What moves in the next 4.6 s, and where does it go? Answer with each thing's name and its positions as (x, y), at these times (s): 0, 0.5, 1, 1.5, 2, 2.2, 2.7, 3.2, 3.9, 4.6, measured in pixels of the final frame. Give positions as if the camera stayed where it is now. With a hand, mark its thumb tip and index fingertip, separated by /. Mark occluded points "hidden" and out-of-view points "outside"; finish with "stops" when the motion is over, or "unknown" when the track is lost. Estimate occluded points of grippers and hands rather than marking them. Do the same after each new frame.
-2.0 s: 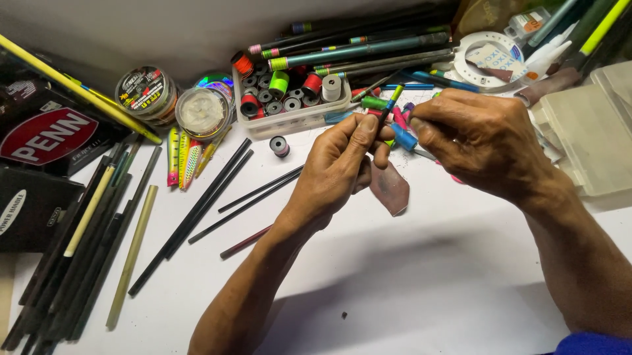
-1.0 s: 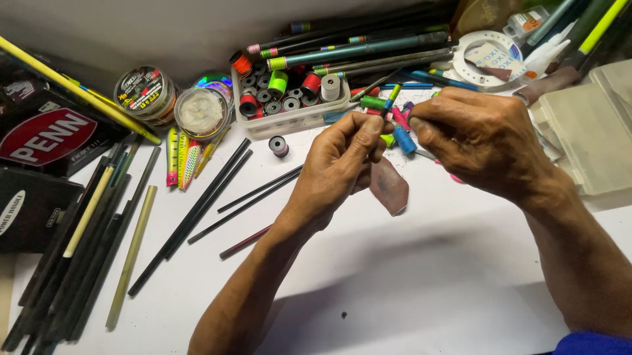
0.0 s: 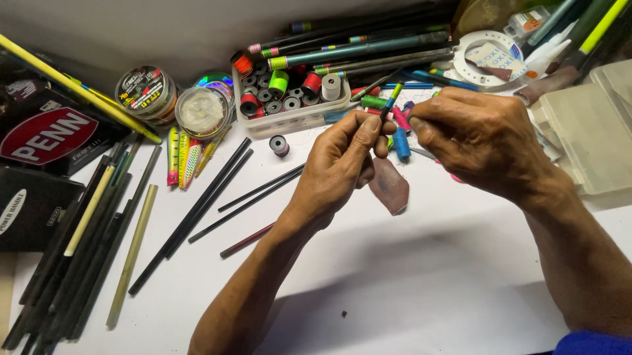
short black rod with green and blue wrapped tip: (385, 110) (385, 110) (389, 111) (373, 93) (344, 78) (352, 85) (351, 88) (351, 85) (336, 76) (332, 73)
left hand: (375, 117)/(395, 132) (380, 125)/(380, 125) (380, 123)/(387, 123) (367, 108)/(376, 85) (341, 91)/(346, 72) (346, 99)/(353, 80) (347, 102)/(353, 82) (344, 99)/(351, 79) (334, 92)/(336, 68) (331, 89)/(334, 67)
right hand: (417, 117)/(410, 120) (417, 119)/(411, 121) (415, 119)/(410, 120) (442, 88)/(433, 71) (470, 128)/(469, 125) (429, 149)/(428, 136) (521, 125)/(532, 117) (535, 133)/(538, 127) (470, 131)/(469, 117) (558, 117)/(559, 109)

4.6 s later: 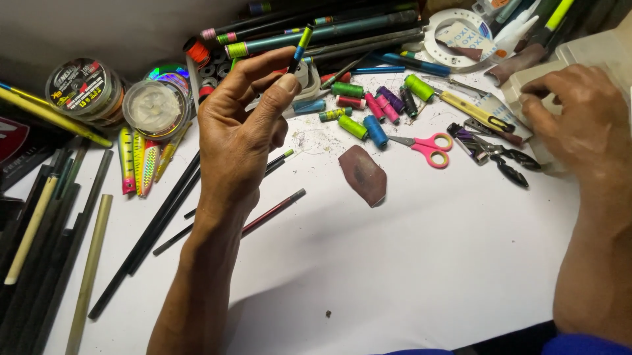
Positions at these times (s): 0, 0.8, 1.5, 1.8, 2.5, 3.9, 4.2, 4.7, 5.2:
short black rod with green and blue wrapped tip: (294, 62) (326, 83) (329, 87) (334, 91) (349, 97) (330, 82) (339, 86) (346, 91) (348, 92)
yellow and black utility knife: (472, 110) (497, 99) (413, 103) (404, 100) (398, 111) (409, 189) stops
thin wooden stick: hidden hidden hidden hidden hidden (423, 118) (427, 114) (416, 94) (395, 83)
left hand: (295, 81)/(296, 54) (319, 100)/(329, 78) (324, 99)/(332, 83) (327, 99)/(337, 85) (340, 105)/(350, 96) (324, 97)/(335, 80) (329, 99)/(341, 83) (336, 104)/(348, 86) (343, 105)/(348, 89)
right hand: (528, 98)/(529, 90) (488, 104)/(500, 79) (426, 112)/(417, 96) (422, 108)/(412, 93) (413, 120)/(404, 104) (441, 112)/(437, 98) (435, 120)/(440, 112) (435, 101)/(431, 80) (430, 61)/(417, 65)

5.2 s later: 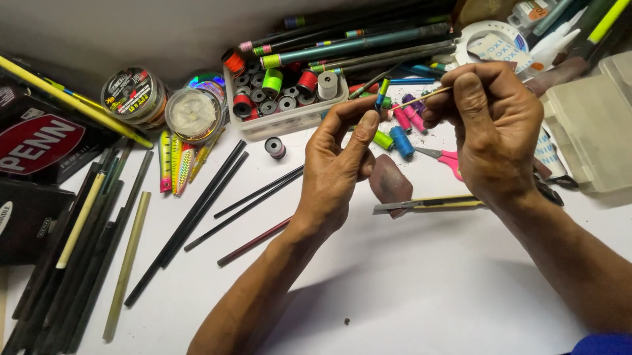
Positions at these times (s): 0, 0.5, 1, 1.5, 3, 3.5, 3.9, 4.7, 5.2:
short black rod with green and blue wrapped tip: (378, 105) (383, 107) (386, 109) (392, 111) (381, 107) (403, 119) (403, 121) (408, 126) (407, 126)
thin wooden stick: (426, 97) (424, 97) (424, 98) (426, 101) hidden (433, 109) (433, 114) (445, 112) (439, 114)
left hand: (373, 117)/(378, 101) (377, 119)/(382, 105) (380, 121)/(385, 109) (384, 123)/(392, 112) (376, 122)/(381, 105) (397, 131)/(403, 117) (397, 132)/(405, 119) (402, 137)/(407, 124) (401, 139)/(405, 122)
right hand: (463, 77)/(449, 80) (455, 78)/(439, 87) (451, 79)/(435, 87) (462, 77)/(445, 84) (396, 151)/(392, 129) (451, 92)/(442, 94) (445, 114)/(441, 105) (450, 106)/(434, 114) (446, 97)/(430, 115)

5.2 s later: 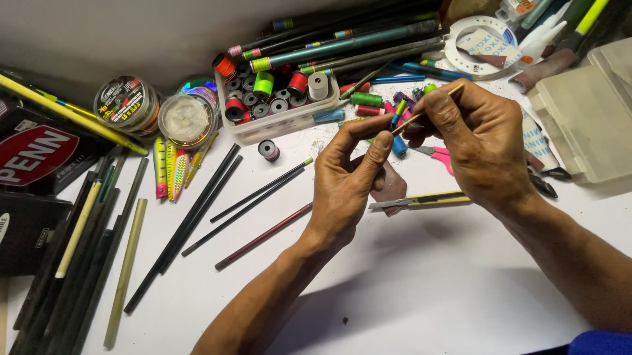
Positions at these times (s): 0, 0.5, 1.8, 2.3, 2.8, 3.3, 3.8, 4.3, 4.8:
short black rod with green and blue wrapped tip: (393, 124) (390, 120) (396, 123) (388, 119) (380, 113) (377, 113) (379, 116) (376, 114) (376, 112)
thin wooden stick: (425, 111) (421, 111) (430, 110) (416, 99) (404, 94) stops
left hand: (388, 137)/(392, 121) (386, 135)/(387, 118) (389, 136)/(396, 120) (384, 133)/(388, 115) (376, 130)/(378, 111) (374, 129)/(377, 111) (377, 132)/(378, 113) (374, 130)/(374, 112) (373, 129)/(372, 110)
right hand: (430, 94)/(416, 113) (430, 97)/(416, 114) (445, 86)/(437, 126) (449, 77)/(443, 79) (382, 143)/(380, 137) (396, 135)/(399, 138) (389, 143)/(390, 146) (401, 135)/(397, 132) (422, 117)/(424, 116)

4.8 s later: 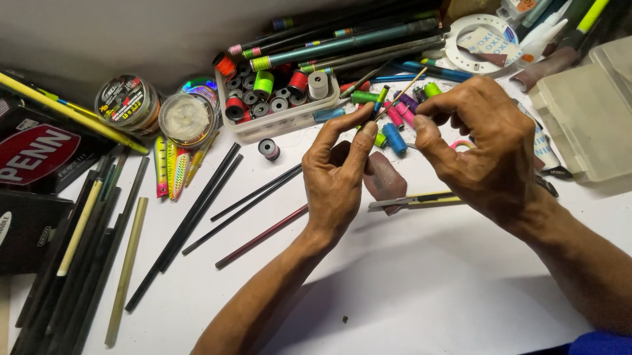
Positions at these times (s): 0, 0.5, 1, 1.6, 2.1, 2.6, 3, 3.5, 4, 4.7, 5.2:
short black rod with green and blue wrapped tip: (375, 110) (384, 118) (390, 120) (394, 119) (403, 124) (410, 133) (403, 124) (399, 120) (396, 119) (392, 116) (399, 119)
thin wooden stick: (402, 94) (413, 100) (400, 122) (402, 124) (406, 131) (417, 138) (413, 125) (412, 118) (393, 127) (382, 131) hidden
left hand: (373, 128)/(372, 108) (381, 133)/(382, 115) (386, 136)/(388, 119) (390, 134)/(394, 116) (393, 138)/(401, 124) (398, 142)/(410, 131) (391, 135)/(403, 123) (388, 134)/(398, 119) (388, 132)/(396, 117) (387, 135)/(389, 112) (389, 139)/(397, 115)
right hand: (422, 115)/(424, 115) (392, 136)/(393, 134) (403, 117)/(404, 111) (408, 113)/(411, 106) (415, 117)/(414, 118) (423, 123)/(424, 124) (431, 110)/(425, 103) (433, 95)/(432, 108) (409, 116)/(409, 133) (404, 131)/(406, 126) (421, 113)/(432, 108)

